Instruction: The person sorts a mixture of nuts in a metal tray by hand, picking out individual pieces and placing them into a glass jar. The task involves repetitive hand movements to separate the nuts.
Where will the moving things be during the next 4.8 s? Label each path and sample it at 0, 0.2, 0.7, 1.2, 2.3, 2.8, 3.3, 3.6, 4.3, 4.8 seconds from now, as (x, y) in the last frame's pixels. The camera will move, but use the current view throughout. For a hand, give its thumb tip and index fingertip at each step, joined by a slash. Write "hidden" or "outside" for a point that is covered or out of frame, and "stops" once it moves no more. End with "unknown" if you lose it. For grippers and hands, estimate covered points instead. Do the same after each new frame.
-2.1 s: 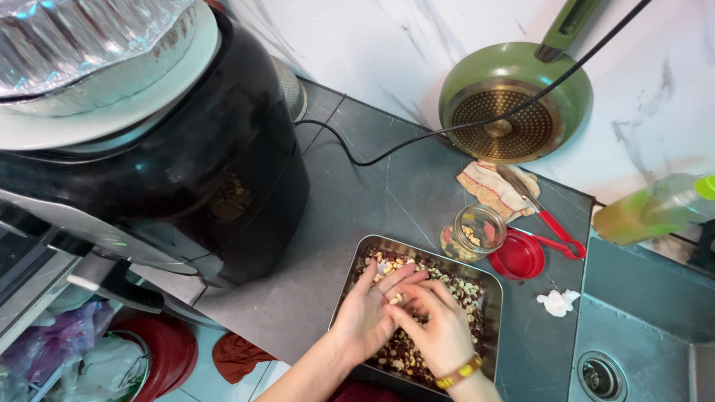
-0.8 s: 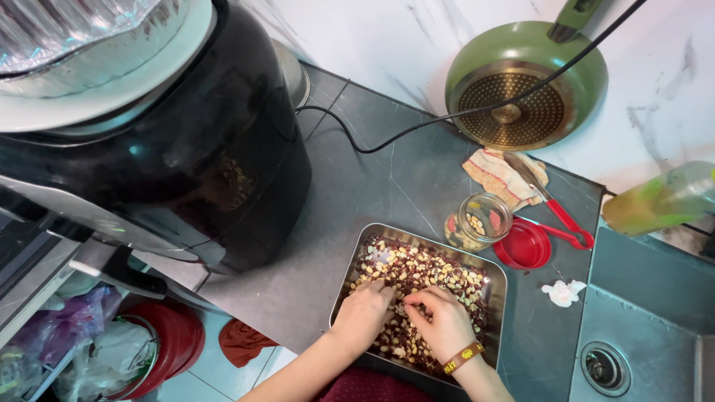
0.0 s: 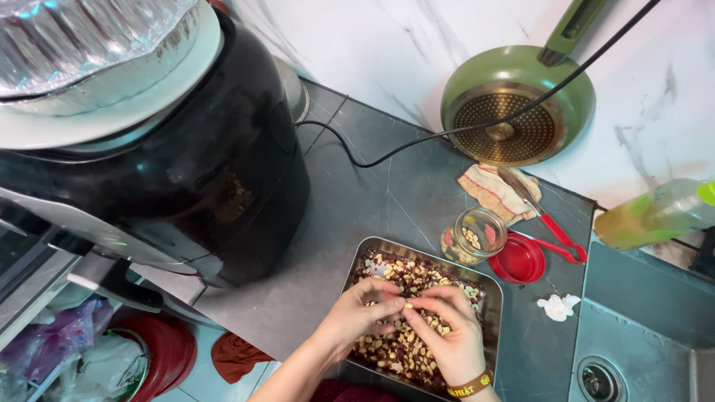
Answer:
pale peanut: (408, 305) (411, 303) (413, 311) (411, 309) (428, 296) hidden hidden hidden hidden hidden
left hand: (404, 303)/(398, 294) (408, 302)/(406, 310) (411, 307)/(414, 308) (414, 306)/(413, 311) (423, 294)/(425, 292) (421, 279)/(411, 283) (373, 327)/(379, 328) (409, 307)/(415, 298) (413, 310)/(418, 308) (417, 309)/(417, 309)
right hand: (408, 313)/(409, 303) (411, 311)/(410, 299) (415, 316)/(410, 299) (410, 316)/(408, 305) (429, 309)/(418, 298) (483, 258)/(478, 251) (404, 359)/(409, 339) (427, 314)/(427, 301) (418, 314)/(412, 293) (420, 317)/(417, 297)

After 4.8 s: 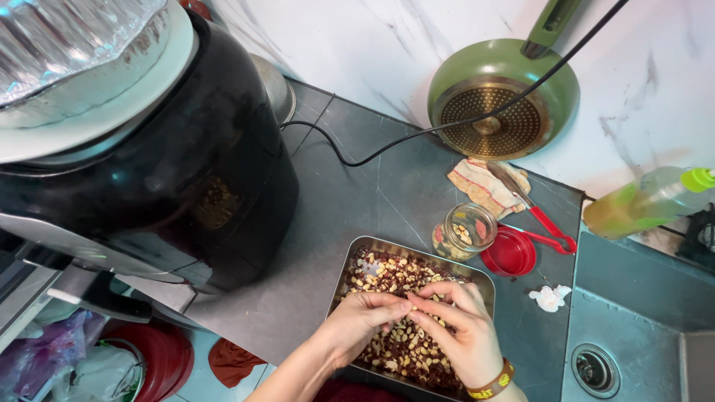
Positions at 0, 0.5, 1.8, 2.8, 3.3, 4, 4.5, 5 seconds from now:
pale peanut: (411, 309) (406, 304) (400, 296) (410, 299) hidden hidden hidden hidden
left hand: (410, 308)/(410, 308) (406, 303)/(409, 301) (401, 293)/(408, 301) (407, 302)/(411, 308) (361, 324)/(379, 303) (415, 311)/(405, 314) (385, 304)/(369, 304) (367, 275)/(376, 266)
right hand: (413, 316)/(409, 296) (411, 307)/(413, 297) (403, 302)/(401, 288) (415, 306)/(413, 297) (492, 237)/(500, 226) (414, 307)/(411, 305) (448, 295)/(446, 288) (442, 296)/(437, 294)

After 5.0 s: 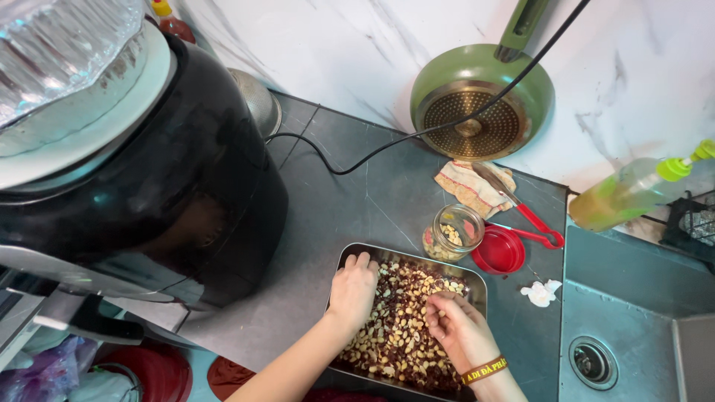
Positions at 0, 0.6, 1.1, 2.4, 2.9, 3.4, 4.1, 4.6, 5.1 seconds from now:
left hand: (360, 283)/(369, 273) (401, 301)/(399, 285) (405, 298)/(404, 292) (393, 320)/(387, 303) (374, 316)/(377, 319) (403, 326)/(399, 292) (408, 308)/(408, 308) (408, 297)/(405, 299) (391, 304)/(388, 298)
right hand: (434, 299)/(430, 297) (406, 306)/(400, 288) (411, 303)/(413, 299) (461, 218)/(462, 218) (433, 305)/(433, 300) (403, 325)/(403, 321) (434, 281)/(435, 282) (417, 288)/(418, 301) (467, 228)/(469, 236)

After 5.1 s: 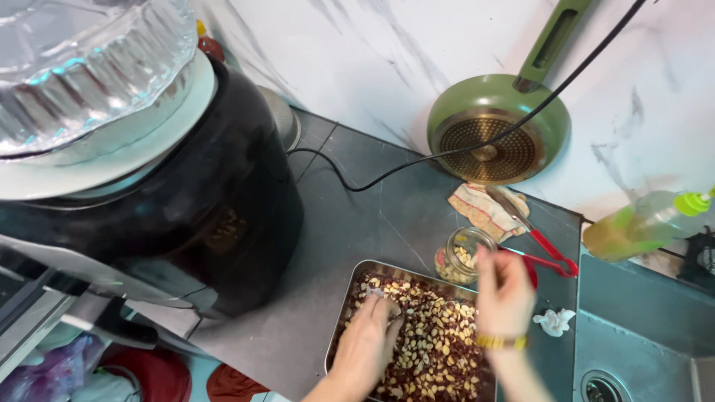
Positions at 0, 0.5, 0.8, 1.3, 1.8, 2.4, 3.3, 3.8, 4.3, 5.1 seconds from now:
left hand: (401, 321)/(398, 316) (364, 304)/(375, 289) (392, 312)/(389, 312) (418, 326)/(419, 329) (424, 325)/(427, 324) (425, 327)/(419, 337) (350, 352)/(371, 319) (391, 330)/(399, 318) (401, 336)/(404, 321) (396, 331)/(399, 317)
right hand: (481, 250)/(482, 258) (466, 278)/(465, 267) (425, 321)/(421, 303) (423, 327)/(409, 312) (430, 329)/(416, 306) (427, 336)/(422, 326) (484, 264)/(489, 268) (438, 339)/(438, 337) (427, 341)/(428, 330) (443, 338)/(435, 323)

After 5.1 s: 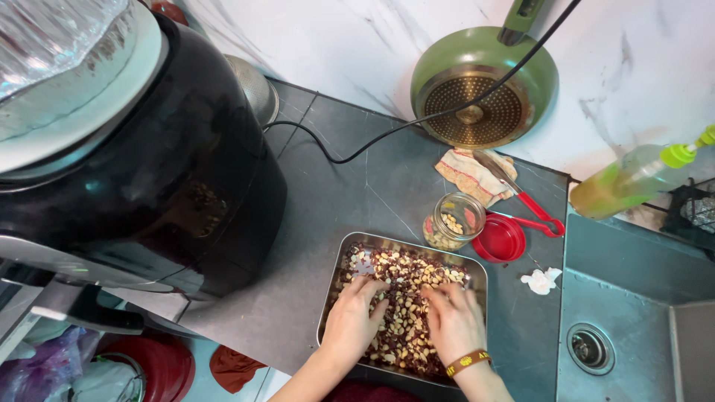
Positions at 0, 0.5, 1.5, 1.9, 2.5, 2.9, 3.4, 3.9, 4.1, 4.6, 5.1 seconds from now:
pale peanut: hidden (401, 308) (414, 295) (393, 304) hidden hidden hidden hidden hidden hidden hidden
left hand: (384, 302)/(386, 288) (404, 306)/(409, 312) (396, 286)/(407, 287) (383, 271)/(410, 272) (402, 290)/(400, 298) (357, 309)/(364, 301) (397, 294)/(392, 308) (399, 296)/(397, 303) (401, 299)/(405, 299) (408, 310)/(406, 305) (388, 297)/(387, 291)
right hand: (432, 305)/(423, 291) (402, 314)/(405, 302) (422, 299)/(416, 295) (423, 296)/(423, 280) (433, 263)/(438, 258) (429, 266)/(427, 256) (395, 307)/(395, 290) (405, 300)/(399, 290) (405, 299)/(398, 291) (414, 296)/(413, 274) (498, 219)/(469, 208)

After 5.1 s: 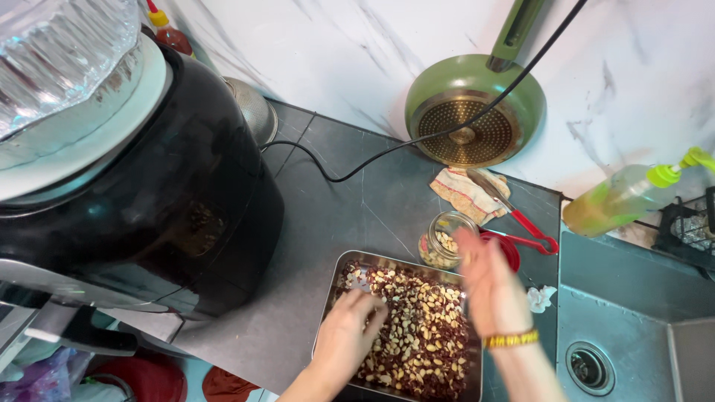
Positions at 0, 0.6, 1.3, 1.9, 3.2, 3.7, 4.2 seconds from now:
pale peanut: hidden (397, 319) (398, 303) (403, 308) hidden hidden hidden
left hand: (387, 315)/(385, 309) (395, 320)/(393, 317) (396, 309)/(397, 302) (400, 311)/(399, 309) (390, 324)/(389, 317) (393, 305)/(403, 309) (397, 305)/(389, 285)
right hand: (492, 237)/(465, 226) (401, 330)/(395, 313) (415, 309)/(410, 300) (408, 311)/(405, 307) (413, 313)/(408, 301) (402, 319)/(401, 305) (398, 317)/(404, 312)

